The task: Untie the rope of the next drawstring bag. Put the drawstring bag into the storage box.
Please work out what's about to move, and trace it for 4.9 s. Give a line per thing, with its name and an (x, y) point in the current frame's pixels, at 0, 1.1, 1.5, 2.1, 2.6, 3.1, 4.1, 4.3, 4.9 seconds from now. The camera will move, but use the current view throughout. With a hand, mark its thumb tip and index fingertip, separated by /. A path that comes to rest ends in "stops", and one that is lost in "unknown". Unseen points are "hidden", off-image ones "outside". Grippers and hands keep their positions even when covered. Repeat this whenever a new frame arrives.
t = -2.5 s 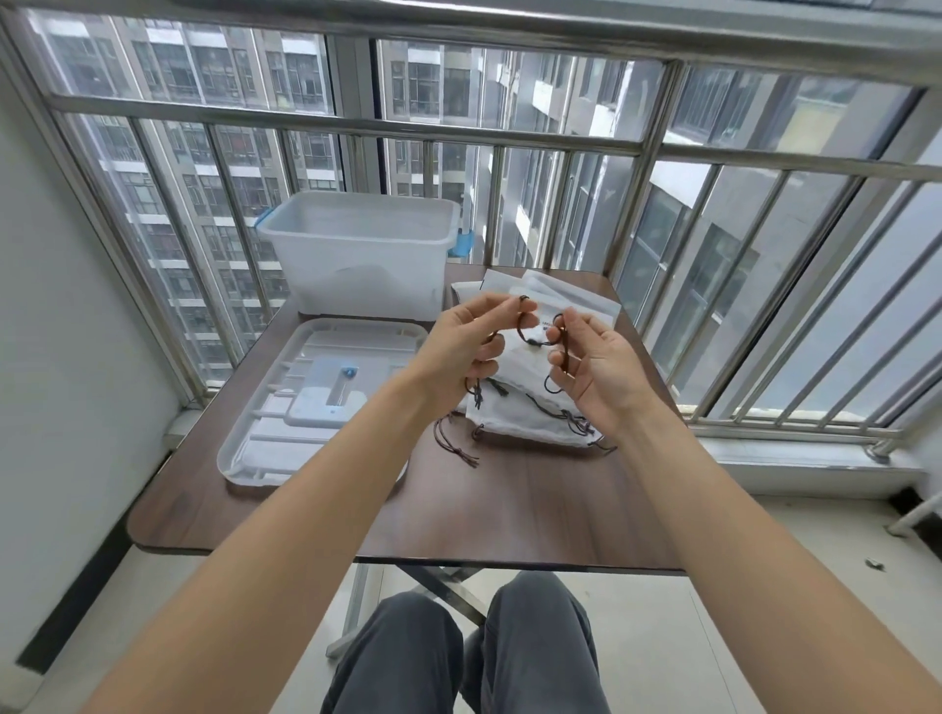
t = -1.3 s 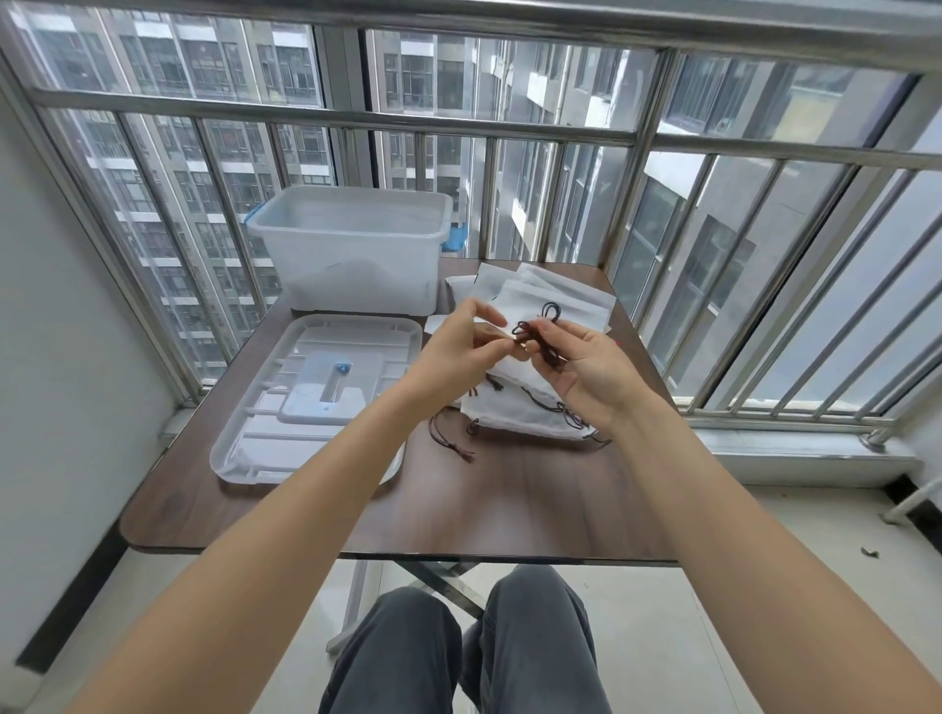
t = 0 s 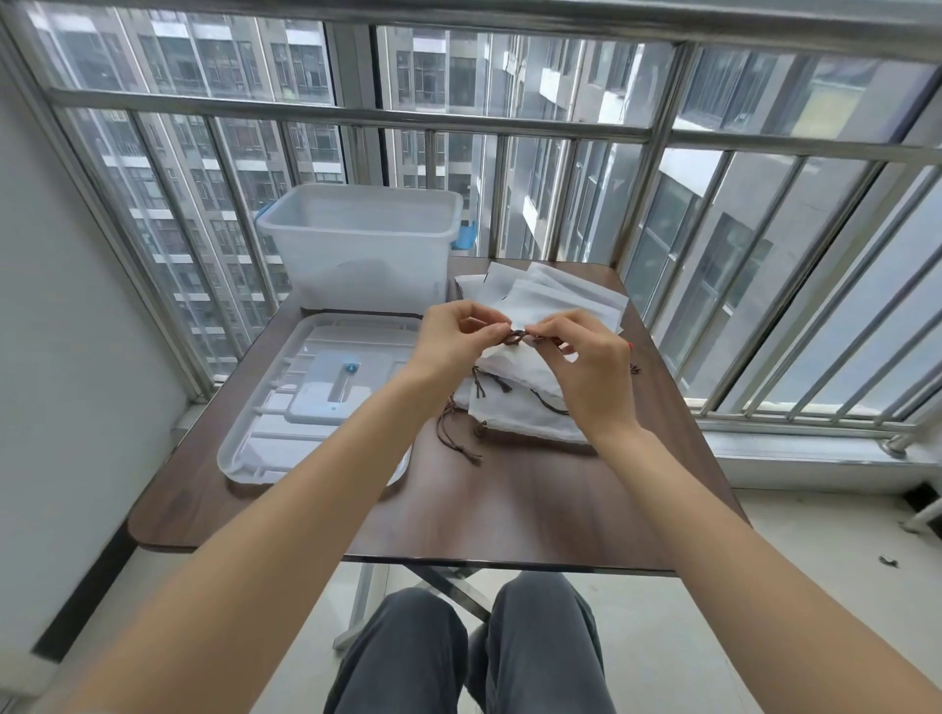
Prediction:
white drawstring bag: (525, 336) (521, 334) (488, 290) (456, 200) (361, 204) (373, 234) hidden hidden hidden
white drawstring bag: hidden hidden (539, 351) (539, 351) (539, 351) (539, 351) (539, 351) (543, 345) (531, 327)
left hand: (507, 328)/(507, 328) (482, 332)/(485, 328) (439, 301)/(433, 292) (403, 253)/(417, 264) (285, 193)/(291, 181) (312, 212)/(327, 221) (475, 351)/(508, 332) (506, 374)/(508, 341) (481, 325)/(472, 323)
right hand: (530, 336)/(528, 332) (483, 377)/(497, 311) (515, 278)/(514, 280) (519, 202)/(512, 198) (426, 178)/(447, 172) (425, 210)/(418, 213) (542, 403)/(544, 351) (564, 379)/(567, 355) (553, 350)/(550, 328)

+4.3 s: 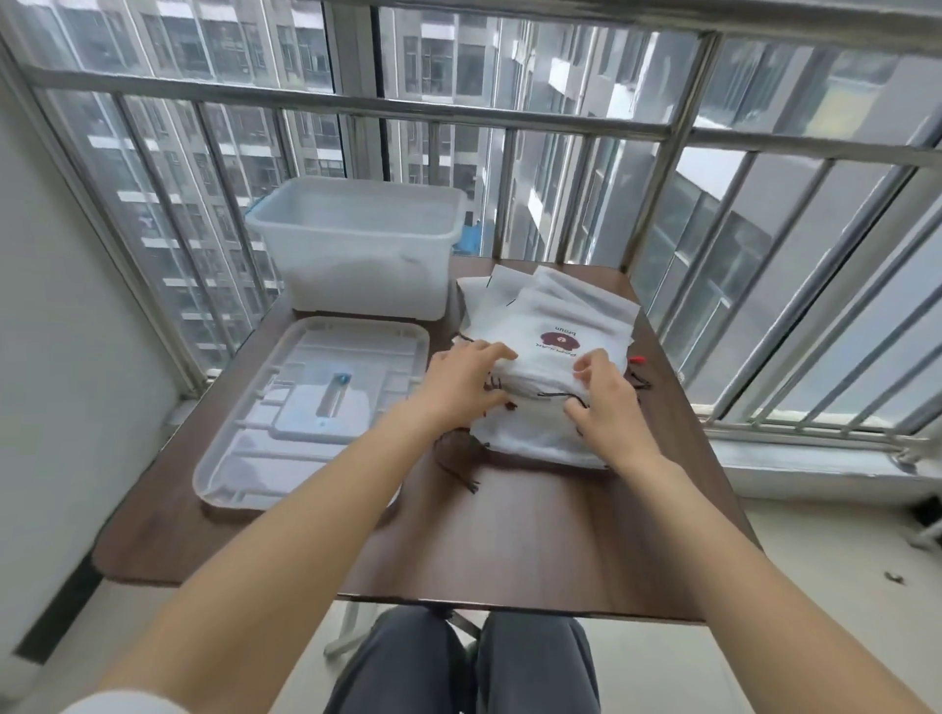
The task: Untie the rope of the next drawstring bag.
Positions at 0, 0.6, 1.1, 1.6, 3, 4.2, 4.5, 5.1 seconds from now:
white drawstring bag: (549, 358) (537, 340) (526, 337) (524, 334) (523, 339) (527, 333) (535, 333) (520, 337)
left hand: (508, 392)/(512, 354) (483, 341)/(474, 337) (457, 330)/(460, 319) (420, 325)/(425, 324) (457, 351)/(416, 372) (491, 322)/(522, 328) (500, 321)/(529, 323) (506, 331)/(506, 325)
right hand: (571, 399)/(575, 373) (561, 372)/(559, 346) (588, 356)/(577, 354) (600, 343)/(588, 329) (618, 394)/(583, 385) (523, 347)/(507, 334) (505, 353)/(496, 346) (505, 405)/(511, 408)

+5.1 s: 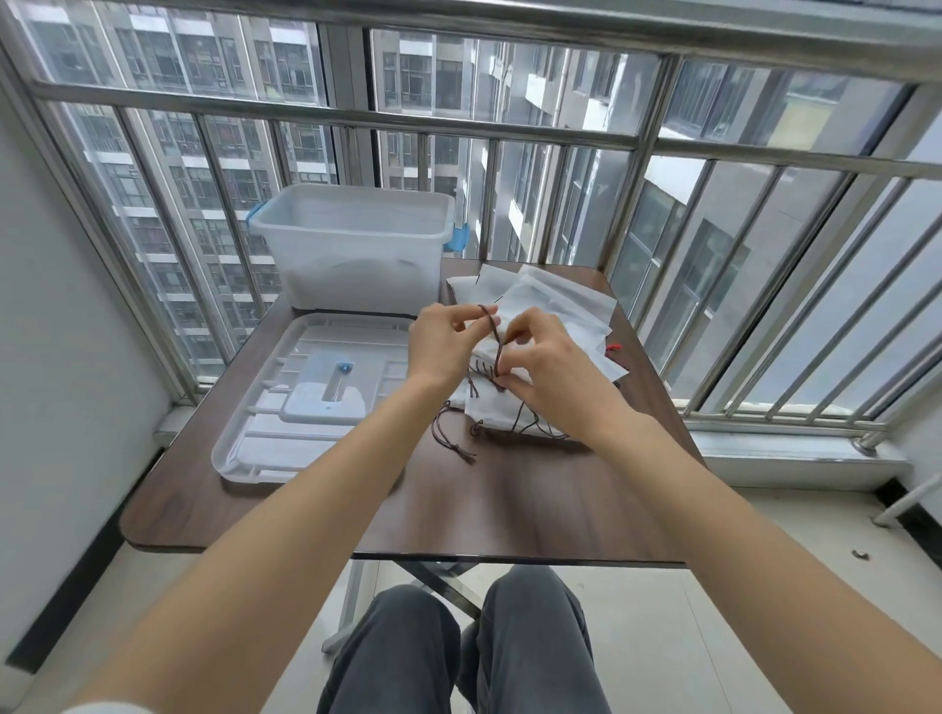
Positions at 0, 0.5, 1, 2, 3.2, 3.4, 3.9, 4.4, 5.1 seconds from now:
white drawstring bag: (508, 324) (510, 321) (508, 325) (505, 329) (506, 332) (499, 334) (492, 334) (510, 319) (514, 319)
left hand: (497, 314)/(496, 310) (524, 339)/(527, 329) (467, 316)/(472, 319) (466, 310)/(470, 317) (474, 359)/(462, 364) (470, 356)/(465, 362) (467, 329)/(468, 333) (485, 320)/(488, 324) (492, 306)/(500, 302)
right hand: (498, 379)/(503, 382) (502, 378)/(508, 390) (523, 349)/(520, 352) (539, 340)/(536, 344) (551, 309)/(548, 308) (533, 295)/(532, 302) (506, 339)/(490, 323) (489, 348)/(480, 350) (505, 332)/(500, 335)

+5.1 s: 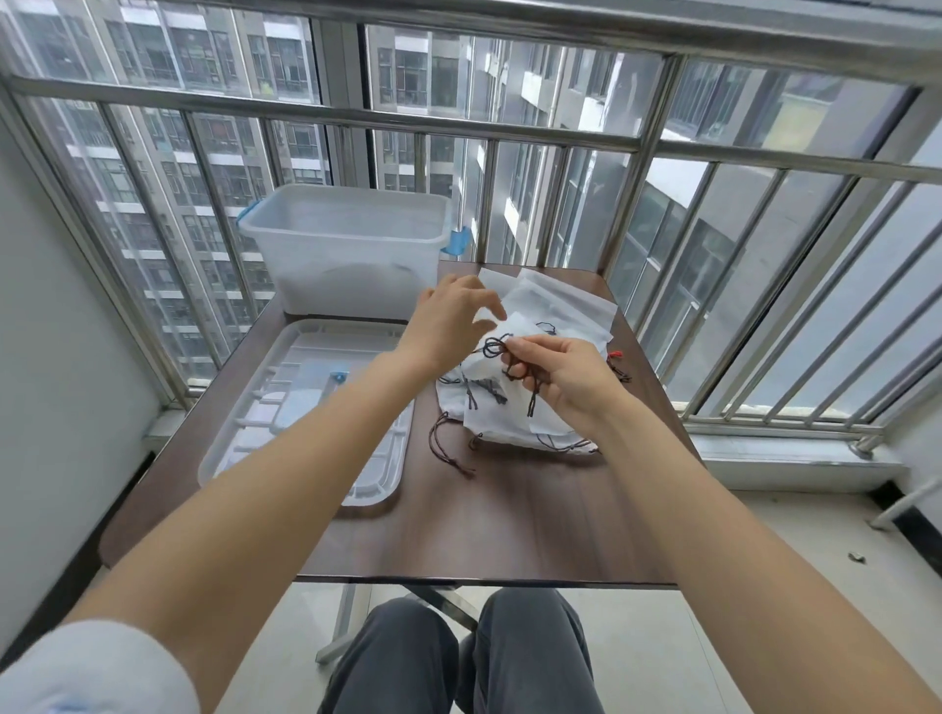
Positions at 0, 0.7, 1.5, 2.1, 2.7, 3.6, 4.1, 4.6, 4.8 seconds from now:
white drawstring bag: (515, 330) (519, 338) (520, 369) (521, 370) (519, 376) (516, 371) (526, 363) (526, 365) (508, 366)
left hand: (492, 316)/(501, 311) (506, 346)/(509, 326) (494, 349)/(500, 339) (490, 349)/(498, 343) (483, 353)/(497, 365) (483, 337)/(490, 336) (442, 336)/(443, 332) (444, 347)/(448, 348) (468, 351)/(470, 350)
right hand: (506, 344)/(501, 348) (505, 341)/(497, 340) (500, 342)/(504, 336) (504, 333)/(509, 328) (506, 346)/(496, 347) (499, 335)/(500, 338) (546, 327)/(547, 341) (557, 351)/(557, 365) (486, 383)/(501, 326)

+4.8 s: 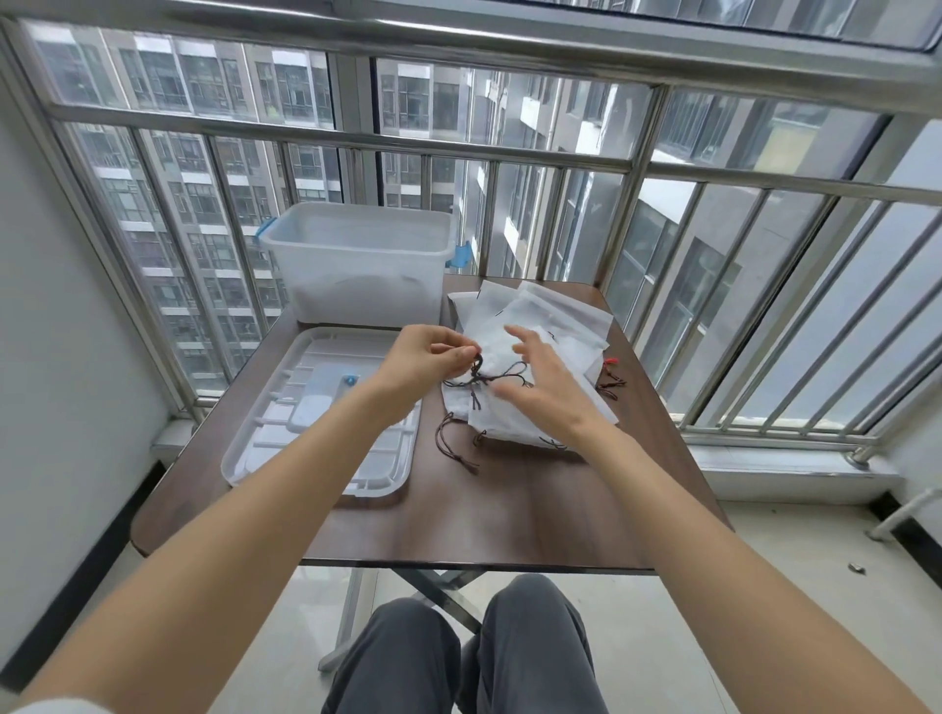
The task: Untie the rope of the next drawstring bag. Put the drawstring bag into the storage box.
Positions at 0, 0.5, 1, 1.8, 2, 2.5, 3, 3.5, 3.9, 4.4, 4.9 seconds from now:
white drawstring bag: (509, 368) (504, 329) (443, 259) (376, 261) (384, 261) (400, 249) stops
white drawstring bag: hidden (534, 366) (534, 366) (534, 366) (534, 366) (534, 366) (539, 352) (538, 345) (516, 342) (504, 338) (497, 347)
left hand: (473, 351)/(474, 352) (459, 310)/(463, 321) (368, 260)/(372, 237) (328, 240)/(324, 240) (333, 236)/(333, 238) (419, 245)/(424, 245) (459, 358)/(473, 347) (472, 333)/(478, 347) (444, 329)/(442, 337) (464, 354)/(441, 350) (419, 338)/(411, 351)
right hand: (489, 381)/(502, 330) (531, 292)/(518, 282) (509, 247)/(502, 245) (427, 243)/(417, 247) (420, 235)/(415, 236) (485, 278)/(472, 274) (539, 392)/(531, 368) (579, 386)/(579, 376) (562, 366)/(554, 363) (569, 339)/(565, 338) (559, 381)/(547, 383)

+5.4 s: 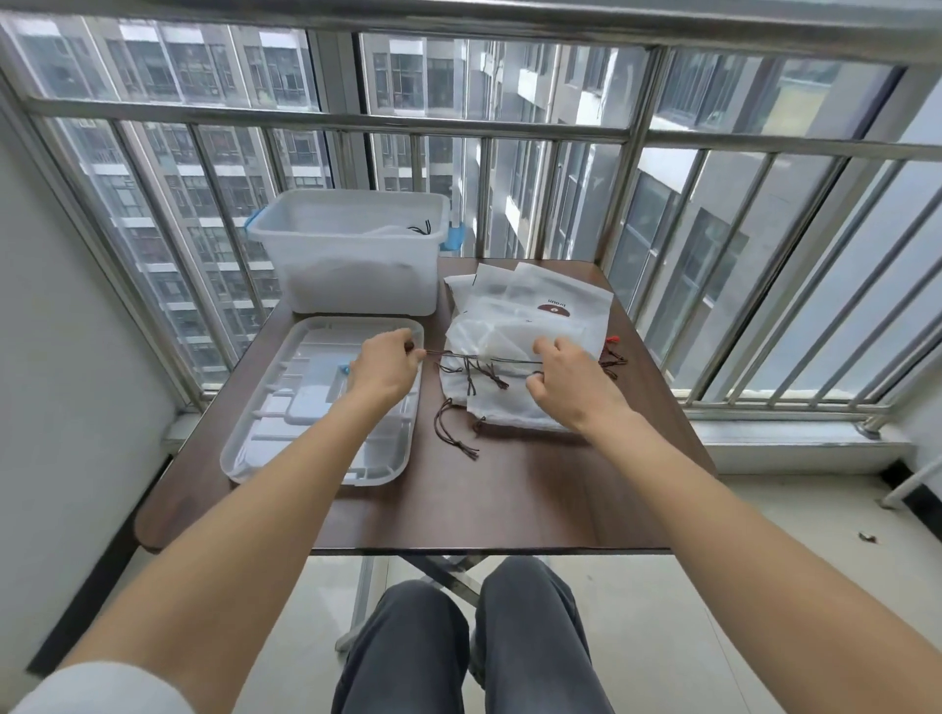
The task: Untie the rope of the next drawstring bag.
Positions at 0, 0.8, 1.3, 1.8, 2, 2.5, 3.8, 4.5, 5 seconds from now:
white drawstring bag: (493, 342) (499, 336) (493, 327) (487, 328) (486, 326) (485, 320) (483, 323) stops
left hand: (418, 346)/(410, 359) (474, 347)/(491, 348) (485, 332)/(504, 328) (476, 365)/(501, 328) (484, 373)/(516, 340) (474, 349)/(497, 335) (438, 331)/(435, 342) (447, 351)/(445, 364) (470, 350)/(484, 355)
right hand: (542, 369)/(540, 360) (508, 360)/(498, 379) (495, 349)/(473, 354) (510, 365)/(510, 374) (504, 383)/(510, 392) (499, 369)/(508, 376) (529, 325)/(523, 334) (526, 300)/(526, 316) (486, 352)/(470, 361)

